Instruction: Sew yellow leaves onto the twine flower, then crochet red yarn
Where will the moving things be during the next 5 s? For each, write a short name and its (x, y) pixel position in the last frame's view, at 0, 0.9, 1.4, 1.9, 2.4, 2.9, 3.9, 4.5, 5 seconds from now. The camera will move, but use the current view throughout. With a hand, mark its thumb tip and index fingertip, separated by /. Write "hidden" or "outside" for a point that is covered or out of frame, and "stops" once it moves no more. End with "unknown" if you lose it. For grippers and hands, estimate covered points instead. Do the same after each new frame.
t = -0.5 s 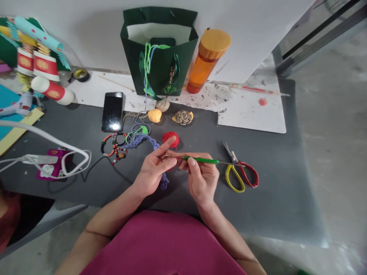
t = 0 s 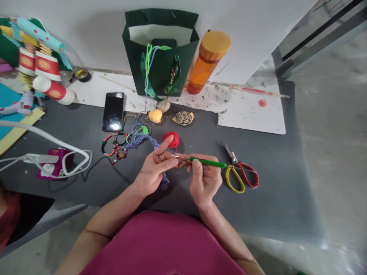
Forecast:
green-handled crochet hook: (209, 163) (192, 176) (214, 157) (198, 167) (212, 159) (203, 159) (199, 159) (201, 166) (198, 155)
left hand: (178, 160)/(174, 137) (179, 160)/(173, 135) (178, 160)/(176, 140) (179, 159)/(174, 138) (177, 160)/(174, 138) (178, 160)/(177, 141) (180, 162)/(179, 142) (179, 160)/(175, 136) (181, 164)/(180, 142)
right hand: (193, 159)/(189, 157) (179, 166)/(176, 163) (203, 156)/(197, 157) (184, 162)/(179, 158) (199, 158)/(194, 157) (190, 158)/(186, 157) (189, 156)/(185, 156) (187, 162)/(182, 158) (192, 153)/(186, 156)

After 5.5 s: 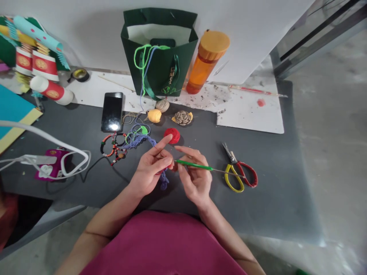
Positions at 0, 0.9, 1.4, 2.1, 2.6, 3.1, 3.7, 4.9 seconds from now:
green-handled crochet hook: (194, 165) (162, 160) (159, 150) (159, 142) (157, 137) (158, 136) (162, 138) (175, 144)
small red crochet piece: (172, 164) (144, 161) (143, 158) (142, 157) (141, 156) (140, 154) (142, 154) (155, 157)
left hand: (173, 159)/(174, 137) (148, 151)/(152, 124) (152, 145)/(146, 118) (150, 142)/(149, 119) (147, 141)/(147, 119) (147, 141)/(146, 118) (150, 141)/(147, 118) (164, 144)/(165, 129)
right hand: (177, 165)/(177, 151) (176, 170)/(170, 166) (155, 231)/(155, 224) unknown

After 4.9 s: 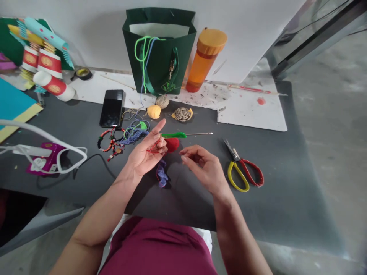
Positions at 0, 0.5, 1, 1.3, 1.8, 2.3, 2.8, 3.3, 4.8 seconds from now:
green-handled crochet hook: (174, 135) (167, 129) (166, 129) (200, 159) (210, 163) (201, 177) (226, 157) (214, 164) (213, 168)
small red crochet piece: (153, 149) (149, 146) (148, 146) (175, 155) (184, 161) (183, 161) (183, 159) (186, 160) (186, 162)
left hand: (162, 135)/(164, 121) (157, 132)/(157, 117) (156, 132)/(157, 116) (180, 148)/(179, 131) (186, 159)/(182, 134) (186, 158)/(182, 136) (186, 160)/(186, 141) (187, 161)/(183, 139) (187, 162)/(180, 133)
right hand: (181, 157)/(182, 159) (214, 188)/(214, 189) (203, 168)/(196, 176) (188, 157)/(189, 145) (189, 161)/(192, 157) (184, 165)/(183, 160) (211, 156)/(209, 155) (194, 162)/(193, 158) (194, 162)/(193, 159)

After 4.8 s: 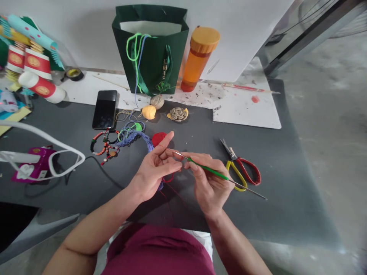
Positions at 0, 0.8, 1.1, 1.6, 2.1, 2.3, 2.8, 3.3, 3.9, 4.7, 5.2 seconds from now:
green-handled crochet hook: (210, 170) (218, 152) (212, 158) (215, 164) (211, 160) (208, 170) (223, 160) (211, 162) (223, 163) (200, 180) (222, 157)
left hand: (183, 164)/(175, 133) (183, 164)/(183, 141) (184, 162)/(182, 140) (182, 160)/(178, 133) (184, 163)/(179, 139) (181, 159)/(177, 138) (181, 160)/(179, 141) (183, 162)/(180, 141) (181, 159)/(175, 133) (183, 160)/(179, 138) (183, 161)/(179, 141)
right hand: (190, 163)/(189, 160) (208, 152)/(202, 154) (195, 157)/(192, 158) (195, 161)/(191, 157) (194, 157)/(191, 158) (187, 164)/(184, 160) (209, 158)/(204, 157) (194, 160)/(190, 159) (207, 159)/(204, 159) (180, 168)/(180, 165) (206, 155)/(206, 157)

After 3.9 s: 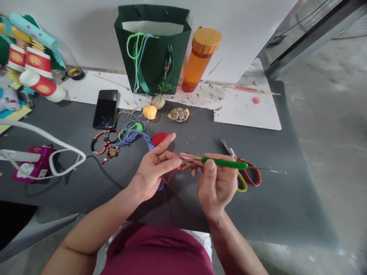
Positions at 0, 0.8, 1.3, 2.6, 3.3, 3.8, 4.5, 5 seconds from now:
green-handled crochet hook: (225, 163) (201, 180) (223, 158) (212, 156) (205, 187) (207, 177) (213, 162) (215, 169)
left hand: (182, 159)/(176, 133) (184, 161)/(180, 138) (184, 161)/(180, 141) (190, 173)/(185, 137) (183, 162)/(176, 135) (183, 163)/(180, 138) stops
right hand: (209, 160)/(205, 160) (181, 168)/(182, 165) (207, 156)/(207, 157) (197, 156)/(195, 155) (184, 170)/(183, 168) (188, 170)/(190, 168) (196, 160)/(195, 159) (194, 165)/(193, 160)

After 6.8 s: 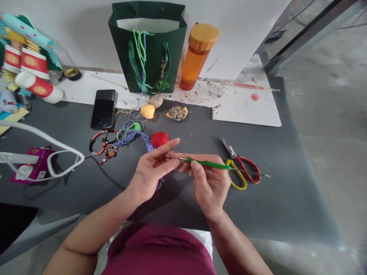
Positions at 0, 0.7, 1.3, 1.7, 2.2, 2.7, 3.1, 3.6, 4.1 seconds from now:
green-handled crochet hook: (209, 164) (211, 168) (215, 156) (210, 159) (202, 176) (213, 152) (210, 164) (219, 164) (210, 159)
small red crochet piece: (179, 160) (181, 164) (182, 164) (178, 163) (179, 164) (178, 169) (177, 160) (179, 161) (181, 163)
left hand: (181, 161)/(179, 141) (182, 164)/(177, 132) (185, 167)/(183, 138) (176, 155)/(178, 136) (181, 161)/(174, 132) (183, 164)/(183, 139) (181, 161)/(176, 137) (181, 161)/(177, 138) (184, 167)/(180, 139)
right hand: (191, 161)/(189, 160) (193, 166)/(193, 162) (201, 156)/(196, 156) (195, 158)/(192, 156) (183, 168)/(183, 164) (205, 152)/(196, 155) (195, 161)/(190, 159) (201, 161)/(198, 158) (196, 159)/(193, 158)

